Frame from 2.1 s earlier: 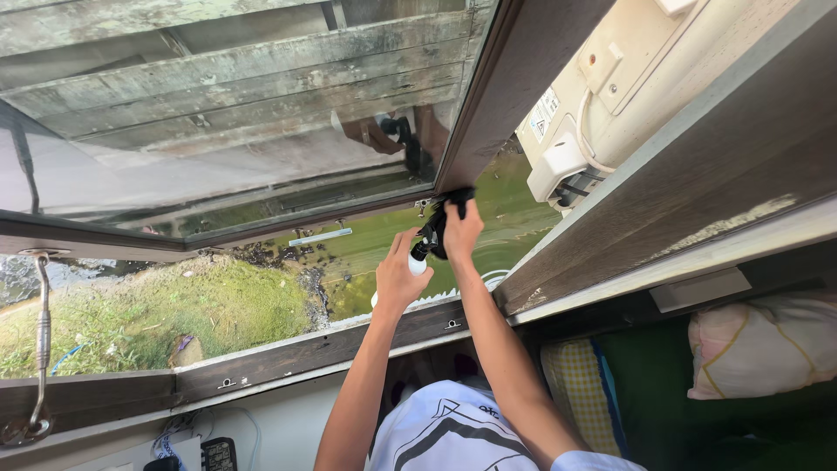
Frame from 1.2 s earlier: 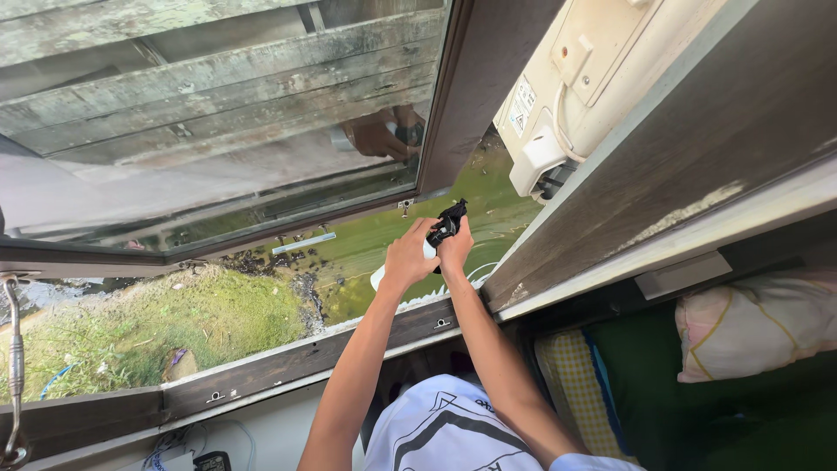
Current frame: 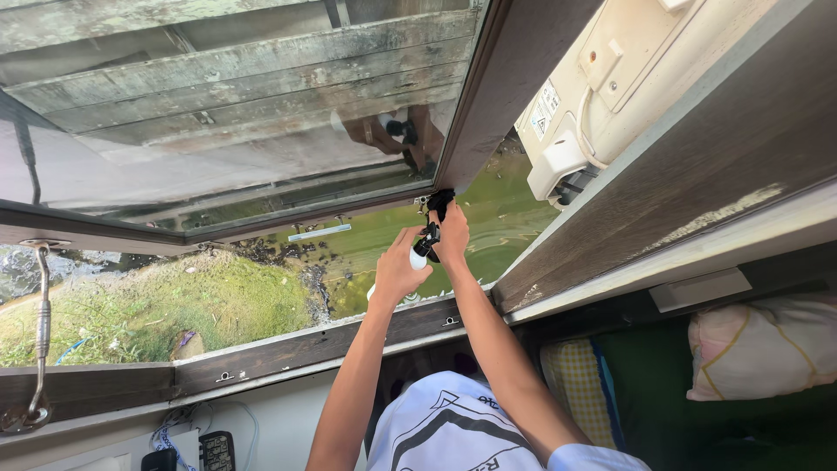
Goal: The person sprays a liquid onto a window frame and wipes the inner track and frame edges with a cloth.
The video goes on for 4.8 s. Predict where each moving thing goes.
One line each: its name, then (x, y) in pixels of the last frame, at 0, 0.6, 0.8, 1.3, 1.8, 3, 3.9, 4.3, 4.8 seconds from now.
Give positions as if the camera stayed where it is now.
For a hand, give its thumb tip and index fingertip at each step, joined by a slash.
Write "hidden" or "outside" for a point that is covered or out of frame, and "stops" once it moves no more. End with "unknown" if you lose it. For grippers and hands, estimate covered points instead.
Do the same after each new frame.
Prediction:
white spray bottle with black trigger: (407, 267) (405, 267) (404, 269) (404, 270) (397, 272) (395, 272) (388, 273) (385, 268) (379, 269)
black cloth: (438, 213) (439, 217) (431, 220) (443, 219) (435, 224) (438, 223) (440, 243) (434, 260) (418, 276)
left hand: (427, 267)/(424, 230) (424, 267)/(422, 230) (426, 268)/(422, 231) (424, 270)/(421, 233) (416, 269)/(412, 233) (417, 272)/(412, 234) (406, 273)/(403, 233) (406, 270)/(404, 231) (400, 266)/(393, 232)
right hand: (432, 212)/(443, 207) (434, 214)/(443, 211) (424, 225)/(435, 215) (442, 208)/(451, 201) (431, 219)/(439, 210) (437, 214)/(443, 203) (457, 224)/(456, 220) (440, 229)/(446, 240) (426, 247)/(428, 241)

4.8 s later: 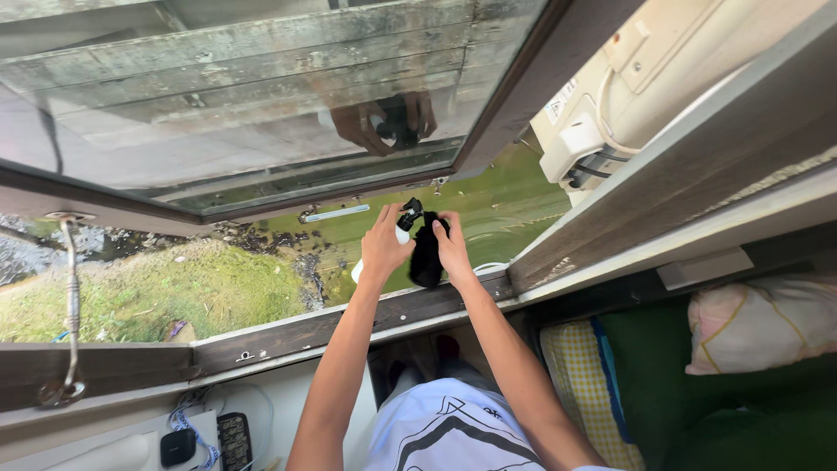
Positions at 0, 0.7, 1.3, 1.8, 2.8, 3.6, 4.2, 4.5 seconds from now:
white spray bottle with black trigger: (388, 243) (367, 259) (370, 255) (371, 253) (370, 250) (369, 254) (351, 262) (350, 263)
black cloth: (426, 251) (408, 207) (412, 203) (413, 204) (411, 204) (404, 230) (391, 219) (386, 219)
left hand: (410, 241)/(403, 207) (388, 252)/(373, 215) (392, 249)/(377, 212) (393, 246)/(380, 210) (393, 245)/(382, 208) (392, 250)/(384, 216) (373, 256)/(360, 219) (372, 258)/(359, 221)
right hand: (435, 222)/(436, 217) (426, 194)/(422, 197) (431, 189)/(426, 193) (424, 191)/(420, 196) (425, 189)/(423, 188) (411, 214)/(415, 207) (399, 198)/(398, 205) (390, 203)/(392, 211)

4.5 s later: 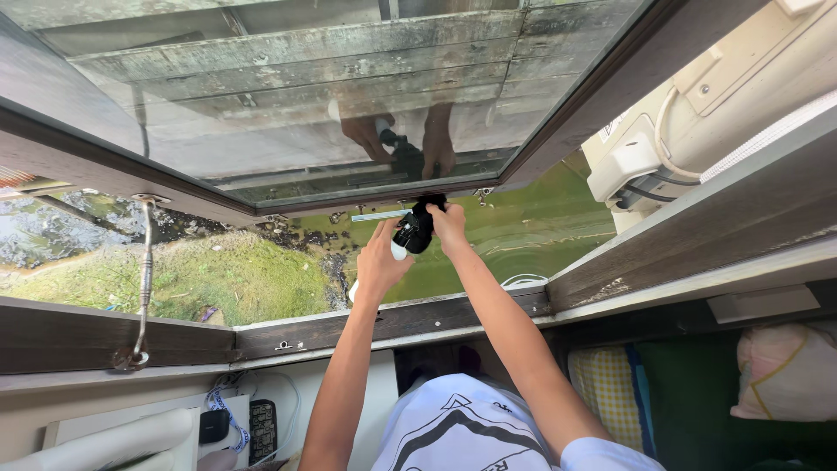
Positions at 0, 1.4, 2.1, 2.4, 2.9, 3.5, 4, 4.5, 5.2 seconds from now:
white spray bottle with black trigger: (386, 260) (377, 260) (378, 258) (387, 254) (377, 258) (363, 261) (360, 262) stops
black cloth: (422, 220) (415, 235) (434, 243) (433, 243) (427, 248) (396, 239) (412, 238) (416, 233) (423, 262)
left hand: (408, 257)/(399, 219) (401, 256)/(390, 222) (399, 256)/(393, 219) (411, 253)/(406, 216) (400, 253)/(387, 222) (386, 255)/(368, 221) (380, 256)/(362, 223) (380, 255)/(361, 224) (382, 265)/(377, 231)
right hand: (429, 204)/(429, 212) (419, 209)/(421, 214) (443, 219)/(438, 223) (441, 218)/(438, 224) (435, 225)/(430, 226) (387, 210)/(390, 204) (407, 211)/(410, 203) (412, 208)/(414, 202) (418, 239)/(419, 236)

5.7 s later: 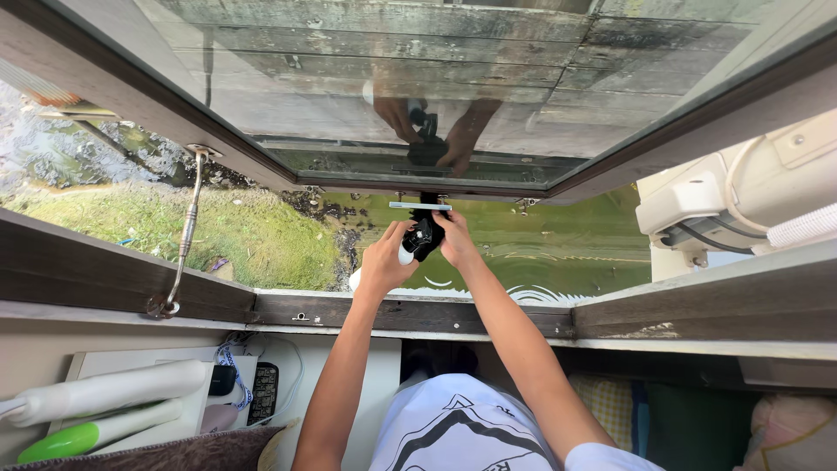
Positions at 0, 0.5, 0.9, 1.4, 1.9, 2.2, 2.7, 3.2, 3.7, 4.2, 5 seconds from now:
white spray bottle with black trigger: (391, 260) (382, 257) (380, 258) (375, 257) (388, 258) (398, 258) (401, 259) (386, 260) (356, 260) (332, 265) (318, 269)
black cloth: (429, 229) (421, 228) (414, 230) (407, 228) (443, 234) (458, 229) (450, 229) (435, 251) (407, 258) (376, 229) (362, 251)
left hand: (415, 260)/(413, 224) (403, 256)/(400, 219) (403, 254)/(398, 220) (398, 252)/(391, 219) (410, 258)/(406, 223) (421, 261)/(419, 224) (423, 261)/(421, 223) (408, 257)/(402, 223) (384, 257)/(378, 223) (358, 256)/(340, 220) (340, 258)/(322, 226)
right hand: (435, 212)/(433, 208) (433, 218)/(433, 210) (422, 221)/(420, 212) (413, 220)/(412, 206) (461, 218)/(455, 207) (473, 220)/(473, 207) (457, 208)/(461, 204) (435, 228)/(441, 224) (402, 246)/(408, 231) (377, 216)/(387, 201) (362, 234)/(365, 228)

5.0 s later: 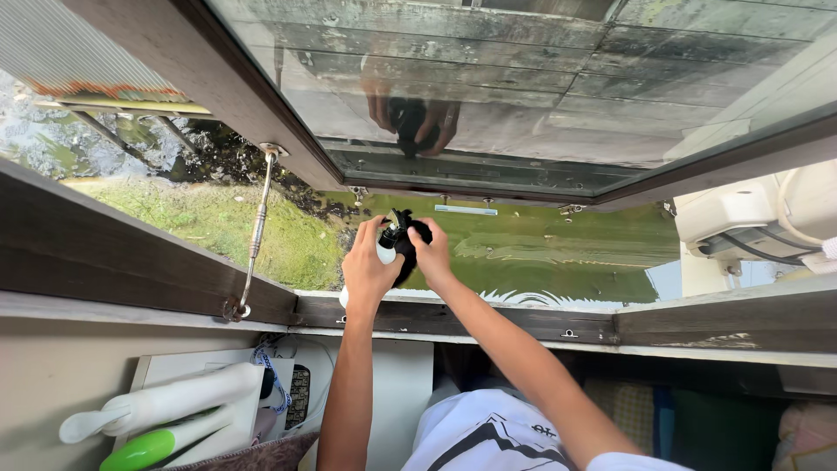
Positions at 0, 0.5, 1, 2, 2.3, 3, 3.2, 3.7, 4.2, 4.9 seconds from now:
black cloth: (408, 246) (407, 212) (431, 233) (434, 219) (422, 217) (393, 206) (397, 204) (387, 205) (420, 219) (398, 209)
left hand: (397, 252)/(382, 218) (403, 265)/(390, 227) (415, 253)/(415, 221) (404, 259)/(392, 224) (402, 257)/(390, 222) (397, 255)/(385, 220) (395, 254)/(383, 218) (392, 253)/(379, 222) stops
right hand: (410, 229)/(412, 223) (431, 202)/(430, 198) (432, 235)/(438, 226) (450, 213)/(460, 204) (431, 210)/(438, 203) (397, 197)/(399, 196) (406, 197)/(406, 196) (385, 196)/(387, 196) (420, 208)/(426, 207) (393, 200)/(399, 201)

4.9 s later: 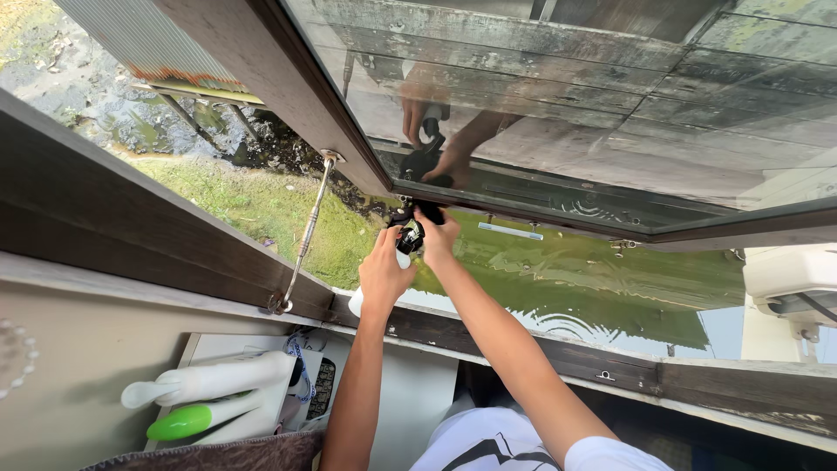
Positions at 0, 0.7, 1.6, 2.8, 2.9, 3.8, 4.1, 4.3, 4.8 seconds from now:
white spray bottle with black trigger: (388, 268) (389, 262) (386, 273) (381, 274) (380, 274) (377, 280) (377, 282) (377, 281) (388, 278)
black cloth: (421, 218) (433, 253) (407, 234) (378, 208) (383, 208) (389, 209) (398, 208) (400, 217) (413, 237)
left hand: (412, 264)/(401, 229) (407, 253)/(386, 215) (400, 254)/(379, 228) (396, 259)/(364, 233) (395, 260)/(362, 232) (394, 265)/(363, 236) (395, 268)/(365, 240) (394, 269)/(364, 239) (404, 267)/(382, 234)
right hand: (418, 210)/(424, 210) (429, 233)/(439, 234) (400, 236)/(401, 227) (391, 193)/(389, 195) (400, 192)/(399, 194) (404, 194)/(404, 193) (415, 195)/(413, 195) (411, 199)/(409, 198) (419, 221)/(416, 222)

